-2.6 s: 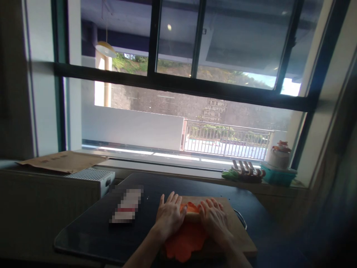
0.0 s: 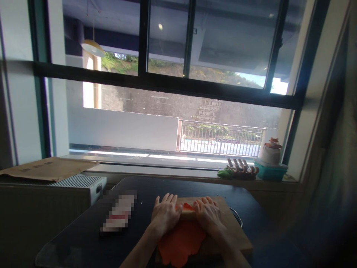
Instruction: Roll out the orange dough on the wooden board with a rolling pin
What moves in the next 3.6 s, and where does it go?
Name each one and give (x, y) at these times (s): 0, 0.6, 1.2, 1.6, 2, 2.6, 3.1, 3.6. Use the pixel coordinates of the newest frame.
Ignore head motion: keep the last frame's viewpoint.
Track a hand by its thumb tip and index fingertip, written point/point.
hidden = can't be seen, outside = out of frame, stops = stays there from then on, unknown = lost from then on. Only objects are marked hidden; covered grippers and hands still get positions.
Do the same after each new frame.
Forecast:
wooden rolling pin: (188, 214) (187, 211) (187, 219) (187, 213) (186, 223) (186, 225) (186, 212) (186, 217)
left hand: (181, 203)/(177, 196) (180, 198)/(176, 191) (179, 214)/(176, 202) (180, 201)/(177, 196) (174, 221)/(175, 207) (174, 228)/(174, 208) (178, 201)/(175, 193) (177, 211)/(174, 198)
right hand: (196, 202)/(195, 204) (195, 197)/(195, 200) (198, 215)/(197, 208) (196, 202)/(196, 204) (199, 221)/(197, 214) (198, 226)/(198, 212) (195, 201)/(195, 203) (196, 211)/(199, 204)

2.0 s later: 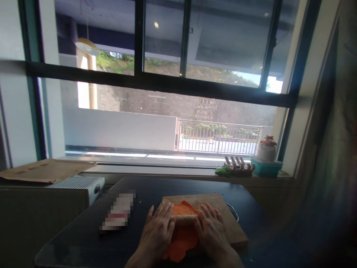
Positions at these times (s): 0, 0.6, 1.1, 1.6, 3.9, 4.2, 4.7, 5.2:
wooden rolling pin: (185, 220) (185, 222) (184, 210) (185, 214) (189, 219) (191, 219) (190, 219) (188, 206)
left hand: (173, 218)/(174, 205) (173, 225)/(172, 206) (176, 199)/(173, 191) (175, 209)/(172, 196) (172, 231)/(179, 214) (172, 233)/(178, 214) (174, 230)/(178, 213) (181, 195)/(176, 191)
right hand: (196, 217)/(195, 211) (196, 222)/(196, 209) (193, 199)/(193, 200) (194, 208)/(196, 202) unknown

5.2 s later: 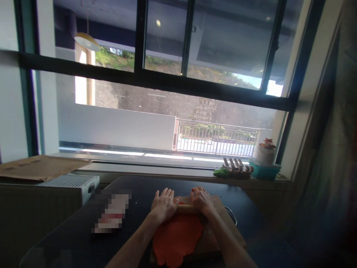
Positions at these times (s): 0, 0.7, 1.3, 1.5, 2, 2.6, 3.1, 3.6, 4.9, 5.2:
wooden rolling pin: (185, 208) (184, 204) (182, 203) (182, 205) (182, 201) (181, 214) (180, 211) (181, 213) (186, 226) (185, 219)
left hand: (178, 197)/(174, 192) (178, 193)/(175, 191) (179, 191)/(175, 190) (179, 196)/(175, 193) (178, 191)/(175, 190) (174, 213)/(174, 201) (174, 214)/(173, 201) (175, 196)/(176, 194) (174, 216)/(172, 205) (175, 204)/(172, 197)
right hand: (193, 193)/(192, 192) (191, 189)/(192, 191) (189, 187)/(189, 190) (189, 193)/(189, 196) (188, 187)/(190, 191) (188, 213)/(188, 204) (188, 216)/(187, 206) (186, 188)/(185, 190) (186, 213)/(184, 210) (185, 204)/(185, 204)

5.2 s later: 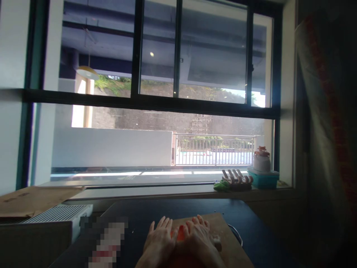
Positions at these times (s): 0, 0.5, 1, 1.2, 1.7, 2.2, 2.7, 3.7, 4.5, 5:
wooden rolling pin: (187, 245) (188, 254) (188, 257) (188, 256) (188, 254) (188, 249) (189, 263) (187, 252) (187, 242) (188, 246)
left hand: (176, 228)/(173, 220) (175, 242)/(173, 227) (175, 249)/(172, 230) (175, 250)/(172, 230) (176, 244)/(171, 225) (175, 237)/(171, 222) outside/(172, 241) (172, 248)/(170, 228) (174, 223)/(175, 215) (176, 227)/(174, 216)
right hand: (187, 226)/(187, 226) (188, 237)/(185, 237) (188, 243)/(185, 240) (188, 243)/(185, 239) (187, 239)/(186, 232) (186, 229)/(186, 227) (187, 256)/(186, 244) (185, 240)/(185, 234) (184, 224)/(184, 227) (184, 229)/(185, 223)

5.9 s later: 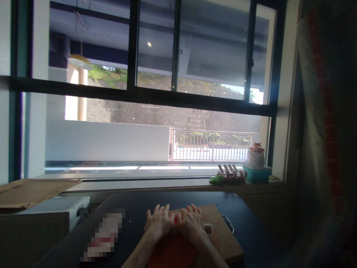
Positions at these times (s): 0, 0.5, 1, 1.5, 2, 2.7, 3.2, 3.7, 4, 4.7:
left hand: (171, 213)/(169, 206) (172, 213)/(168, 207) (171, 209)/(169, 203) (171, 215)/(169, 209) (171, 210)/(169, 204) (171, 209)/(169, 203) (170, 218)/(168, 210) (171, 214)/(169, 207) (169, 218)/(168, 212) (170, 218)/(168, 213)

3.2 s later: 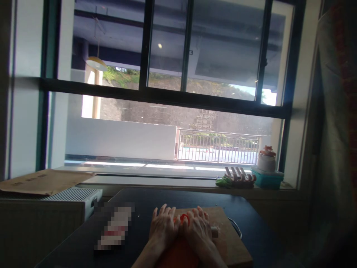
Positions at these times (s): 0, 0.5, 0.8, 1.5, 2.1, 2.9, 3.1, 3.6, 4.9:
wooden rolling pin: (187, 231) (187, 229) (187, 230) (186, 232) (186, 223) (180, 216) (181, 215) (197, 206) (184, 225)
orange dough: (179, 246) (179, 246) (179, 246) (179, 246) (179, 246) (179, 246) (179, 246) (181, 240) (179, 237)
left hand: (176, 217)/(175, 209) (178, 213)/(175, 206) (176, 217)/(175, 211) (177, 217)/(175, 212) (176, 207)/(174, 206) (165, 197)/(166, 193) (165, 202)/(168, 205) (176, 219)/(175, 221) (169, 205)/(170, 198)
right hand: (186, 219)/(187, 216) (186, 215)/(187, 212) (186, 219)/(187, 217) (188, 219)/(187, 217) (188, 208)/(188, 209) (185, 211)/(185, 213) (184, 216)/(186, 216) (195, 205)/(197, 209) (182, 223)/(183, 224)

